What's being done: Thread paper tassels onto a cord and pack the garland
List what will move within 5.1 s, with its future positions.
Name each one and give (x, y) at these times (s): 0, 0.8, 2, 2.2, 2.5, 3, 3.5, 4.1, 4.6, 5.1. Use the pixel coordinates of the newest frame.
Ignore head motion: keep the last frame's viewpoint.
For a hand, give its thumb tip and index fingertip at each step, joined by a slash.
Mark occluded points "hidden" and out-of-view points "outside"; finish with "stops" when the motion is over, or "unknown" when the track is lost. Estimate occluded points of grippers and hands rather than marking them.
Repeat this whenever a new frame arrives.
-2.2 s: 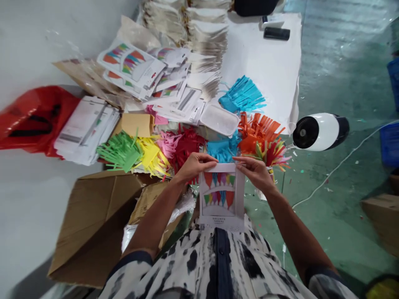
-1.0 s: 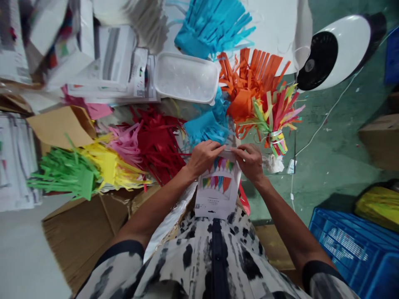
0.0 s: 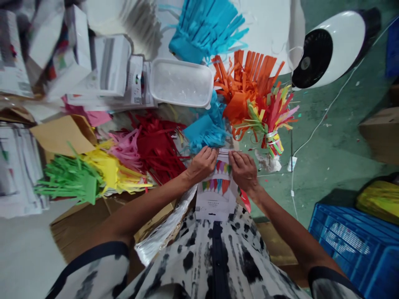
white printed garland package: (216, 185) (219, 191) (201, 158) (196, 137) (201, 156) (195, 185) (238, 192) (241, 188) (245, 183) (247, 179)
left hand: (215, 159)/(222, 152) (205, 184)/(199, 170) (172, 194)/(171, 183) (199, 201)/(191, 171) (194, 199)/(204, 162) (179, 205)/(189, 166) outside/(204, 286) (185, 204)/(191, 183) (203, 179)/(204, 168) (205, 167)/(202, 164)
right hand: (233, 163)/(225, 151) (235, 153)/(234, 154) (262, 156)/(265, 165) (256, 164)/(255, 162) (229, 185)/(226, 176) (217, 204)/(211, 194) (245, 207)/(237, 208) (276, 196)/(276, 179) (277, 195)/(279, 176) (280, 195)/(283, 176)

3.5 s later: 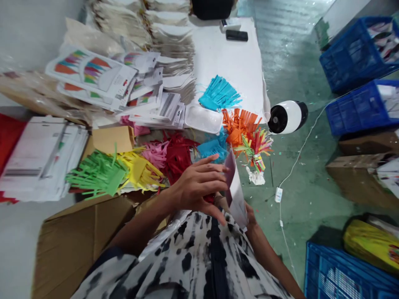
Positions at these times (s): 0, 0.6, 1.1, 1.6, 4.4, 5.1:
white printed garland package: (235, 189) (238, 178) (240, 176) (242, 174) (232, 181) (229, 191)
left hand: (221, 226)/(226, 193) (214, 170)/(212, 167) (222, 160)/(219, 161) (221, 159)/(217, 161) (222, 158)/(222, 153) (244, 176)/(244, 157)
right hand: (240, 199)/(233, 202) (259, 189)/(260, 182) (260, 189)/(261, 180) (261, 188)/(264, 179) unknown

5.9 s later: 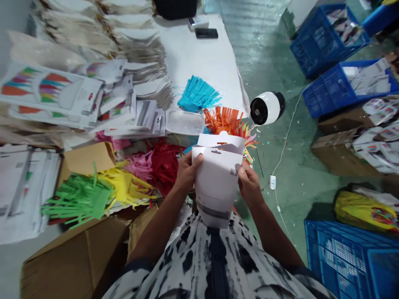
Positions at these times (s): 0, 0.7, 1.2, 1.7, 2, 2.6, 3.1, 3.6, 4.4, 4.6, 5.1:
white printed garland package: (218, 178) (226, 182) (233, 179) (242, 174) (242, 174) (228, 181) (225, 180) (228, 182) (221, 180) (221, 179) (223, 177)
left hand: (202, 156)/(203, 153) (211, 166)/(215, 161) (226, 178)/(224, 162) (240, 181)/(238, 165) (236, 177)/(234, 162) (204, 159)/(212, 164) (200, 159)/(200, 173) (204, 162)/(204, 176) (202, 159)/(205, 161) (202, 160)/(205, 162) (206, 164)/(205, 168)
right hand: (238, 165)/(230, 157) (248, 165)/(240, 164) (254, 167)/(244, 166) (255, 169)/(244, 171) (256, 169)/(245, 168) (256, 168)/(245, 161) (248, 173)/(242, 165) (254, 172)/(246, 165) (236, 171)/(235, 165) (239, 171)/(238, 162) (244, 169)/(243, 161)

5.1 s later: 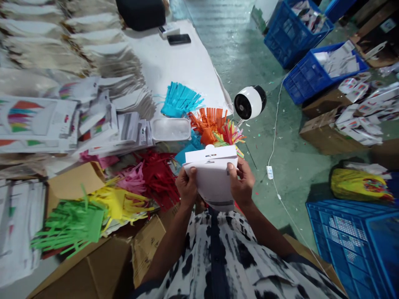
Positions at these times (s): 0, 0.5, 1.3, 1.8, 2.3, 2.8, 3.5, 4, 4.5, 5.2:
white printed garland package: (213, 176) (213, 177) (217, 178) (225, 174) (222, 179) (215, 178) (210, 174) (210, 172) (208, 175) (210, 181)
left hand: (194, 167)/(195, 171) (195, 167)/(195, 168) (197, 165)/(192, 156) (220, 176)/(210, 155) (208, 169)/(205, 152) (200, 162)/(196, 154) (188, 165)/(183, 165) (189, 171)/(184, 177) (186, 171)/(181, 176) (189, 175)/(184, 177)
right hand: (231, 165)/(230, 157) (234, 167)/(228, 166) (240, 162)/(240, 159) (247, 163)/(237, 163) (239, 166)/(237, 159) (234, 175)/(234, 164) (232, 165)/(232, 156) (231, 167)/(230, 165) (229, 170)/(230, 169) (232, 170)/(235, 172)

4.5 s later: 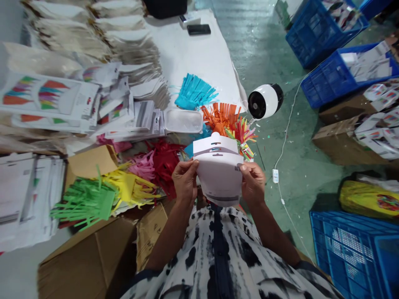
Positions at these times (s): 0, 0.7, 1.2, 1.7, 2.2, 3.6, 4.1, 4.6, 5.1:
white printed garland package: (219, 169) (221, 175) (221, 179) (220, 177) (222, 182) (220, 185) (221, 189) (216, 206) (214, 213)
left hand: (198, 162)/(192, 167) (201, 166)/(195, 168) (193, 171)/(187, 165) (189, 174)/(183, 169) (192, 179)/(188, 172) (194, 176)/(189, 171) (199, 172)/(193, 164) (199, 179)/(202, 165) (189, 180)/(196, 178)
right hand: (241, 166)/(242, 165) (244, 167)/(246, 169) (246, 174)/(243, 162) (245, 179)/(247, 171) (251, 183)/(252, 179) (248, 175)/(247, 173) (247, 174)/(249, 163) (237, 175)/(238, 169) (232, 174)/(225, 176)

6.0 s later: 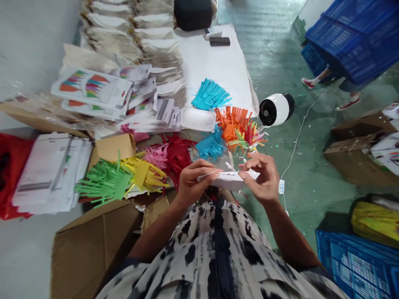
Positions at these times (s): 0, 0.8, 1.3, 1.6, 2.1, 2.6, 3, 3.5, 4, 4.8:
white printed garland package: (226, 179) (208, 166) (217, 172) (215, 185) (215, 184) (219, 188) (216, 190) (213, 186) (212, 185) (213, 189)
left hand: (217, 174)/(222, 171) (218, 193)/(229, 199) (210, 182)/(217, 179) (208, 169)/(211, 170) (211, 143)/(208, 160) (224, 157)/(222, 156) (211, 164)/(215, 169) (206, 159)/(203, 152) (205, 167)/(215, 165) (215, 170)/(215, 162)
right hand: (240, 174)/(244, 161) (231, 186)/(230, 184) (233, 181)/(228, 169) (234, 173)/(231, 170) (231, 161)/(228, 152) (228, 165)/(224, 152) (226, 164)/(221, 153) (222, 167)/(218, 152) (222, 163)/(217, 155) (216, 158)/(211, 155)

